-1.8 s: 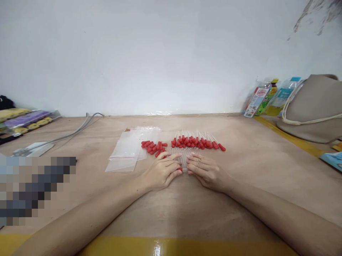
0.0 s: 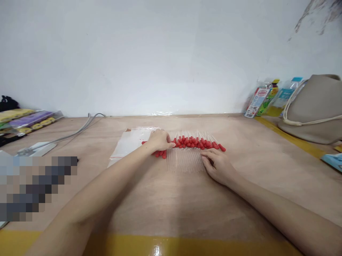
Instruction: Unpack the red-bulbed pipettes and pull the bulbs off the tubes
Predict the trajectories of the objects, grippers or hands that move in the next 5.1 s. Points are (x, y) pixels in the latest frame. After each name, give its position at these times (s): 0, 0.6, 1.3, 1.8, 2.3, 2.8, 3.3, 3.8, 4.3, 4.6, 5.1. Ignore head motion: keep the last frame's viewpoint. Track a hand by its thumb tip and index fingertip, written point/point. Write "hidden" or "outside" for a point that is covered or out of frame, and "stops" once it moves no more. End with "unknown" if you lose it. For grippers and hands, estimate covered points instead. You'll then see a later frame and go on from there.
red rubber bulb: (174, 143) (174, 142) (175, 164) (177, 165) (183, 169) (181, 173) (179, 176) (149, 133) hidden hidden hidden
clear pipette tube: hidden hidden (190, 164) (189, 165) (188, 169) (187, 173) (187, 175) (206, 148) (205, 154) (205, 158) hidden
left hand: (175, 144)/(169, 144) (176, 143)/(172, 144) (168, 166)/(171, 163) (178, 170)/(181, 157) (184, 169)/(186, 168) (181, 174)/(183, 173) (179, 175)/(181, 175) (150, 134)/(152, 134) (154, 140)/(150, 142) (161, 136)/(158, 139) (177, 144)/(171, 145)
right hand: (205, 157)/(199, 156) (204, 157)/(199, 156) (194, 165)/(189, 150) (190, 168)/(183, 162) (192, 170)/(184, 166) (194, 174)/(185, 170) (200, 177)/(188, 172) (210, 152)/(206, 147) (212, 158)/(206, 154) (210, 159)/(203, 156) (205, 157)/(201, 155)

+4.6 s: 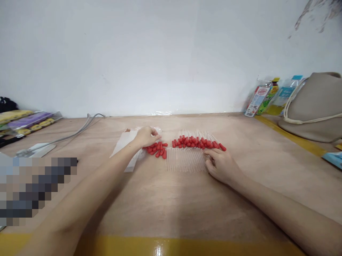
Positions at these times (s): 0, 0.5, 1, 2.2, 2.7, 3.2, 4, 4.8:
red rubber bulb: (174, 144) (175, 143) (165, 151) (179, 167) (182, 169) (179, 171) (151, 134) hidden
clear pipette tube: hidden hidden (174, 142) (186, 166) (187, 168) (186, 172) (207, 152) (203, 156)
left hand: (161, 136)/(158, 139) (177, 144)/(171, 145) (162, 154)/(163, 155) (180, 168)/(183, 165) (182, 171)/(184, 167) (181, 173)/(182, 172) (153, 136)/(150, 133) (169, 136)/(167, 138)
right hand: (210, 159)/(203, 155) (206, 156)/(201, 154) (206, 154)/(203, 146) (189, 170)/(184, 163) (189, 171)/(183, 167) (192, 175)/(186, 172) (212, 154)/(211, 152) (203, 158)/(203, 155)

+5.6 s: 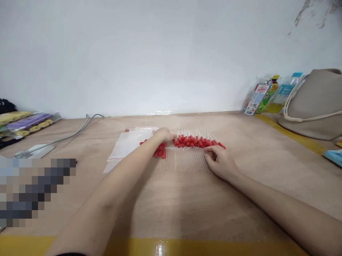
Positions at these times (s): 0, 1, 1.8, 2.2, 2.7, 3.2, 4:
red rubber bulb: (174, 141) (173, 166) (176, 172) (167, 165) (145, 134) (147, 139) hidden
clear pipette tube: hidden (186, 167) (184, 171) (195, 159) (197, 149) (195, 158) hidden
left hand: (175, 136)/(169, 138) (179, 169)/(176, 166) (178, 173)/(181, 170) (166, 165)/(169, 162) (146, 137)/(149, 131) (156, 140)/(151, 140) unknown
right hand: (208, 155)/(204, 152) (187, 172)/(183, 158) (193, 173)/(186, 171) (202, 159)/(196, 156) (201, 154)/(197, 153) (189, 164)/(191, 158) (204, 149)/(203, 151)

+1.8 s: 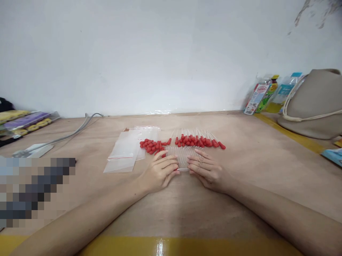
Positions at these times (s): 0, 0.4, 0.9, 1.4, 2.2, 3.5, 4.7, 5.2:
red rubber bulb: (176, 171) (167, 165) (145, 133) (147, 138) hidden hidden hidden hidden
clear pipette tube: (184, 170) (196, 158) (197, 149) (195, 158) hidden hidden hidden hidden
red rubber bulb: (169, 142) (169, 142) (169, 142) (169, 142) hidden (175, 165) (177, 175) (160, 150)
clear pipette tube: (172, 134) (172, 134) (172, 134) (172, 134) hidden (185, 165) (185, 175) (191, 162)
left hand: (179, 172)/(181, 169) (166, 165)/(170, 161) (146, 136)/(149, 130) (156, 139)/(151, 139) unknown
right hand: (193, 173)/(186, 170) (202, 159)/(196, 155) (201, 154)/(197, 152) (189, 163)/(191, 158) (204, 149)/(203, 151) (188, 167)/(183, 163) (192, 177)/(184, 172) (198, 164)/(191, 158)

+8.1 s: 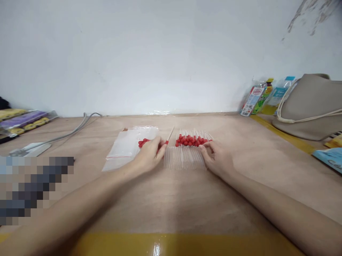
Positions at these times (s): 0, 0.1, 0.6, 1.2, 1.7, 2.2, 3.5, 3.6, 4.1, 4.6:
red rubber bulb: (166, 143) (165, 152) (168, 163) (171, 164) (175, 170) (175, 177) (153, 143) (150, 141) (152, 146) hidden
clear pipette tube: (171, 134) (173, 141) (183, 159) (187, 162) (183, 169) (181, 176) (192, 148) (193, 147) (193, 148) (192, 153)
left hand: (166, 145)/(163, 149) (164, 155)/(163, 157) (166, 166)/(167, 165) (168, 166)/(168, 166) (178, 175)/(179, 168) (178, 178)/(175, 177) (153, 147)/(157, 145) (150, 144)/(155, 141) (157, 148)/(155, 149) (153, 139)/(153, 139)
right hand: (201, 147)/(202, 148) (205, 147)/(209, 149) (201, 152)/(200, 153) (207, 150)/(202, 151) (185, 171)/(184, 169) (186, 177)/(185, 176) (200, 155)/(196, 150) (200, 152)/(196, 147) (197, 153)/(192, 148) (195, 156)/(191, 152)

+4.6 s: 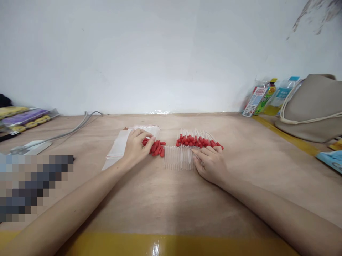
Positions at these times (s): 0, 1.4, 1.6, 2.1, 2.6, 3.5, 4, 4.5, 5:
red rubber bulb: hidden (172, 162) (173, 164) (176, 169) (175, 173) (141, 131) (146, 135) hidden hidden
clear pipette tube: hidden (189, 164) (187, 165) (185, 169) (183, 172) (191, 150) (192, 149) (187, 153) hidden
left hand: (153, 138)/(153, 139) (171, 162)/(168, 163) (172, 168)/(169, 167) (181, 173)/(181, 167) (177, 174)/(177, 172) (146, 130)/(148, 132) (152, 133)/(146, 137) (174, 136)/(171, 138) (190, 138)/(183, 141)
right hand: (196, 156)/(192, 152) (199, 158)/(202, 141) (189, 170)/(187, 160) (186, 169)/(184, 168) (189, 173)/(187, 173) (197, 156)/(193, 152) (197, 153)/(193, 151) (186, 163)/(186, 151) (190, 158)/(190, 150)

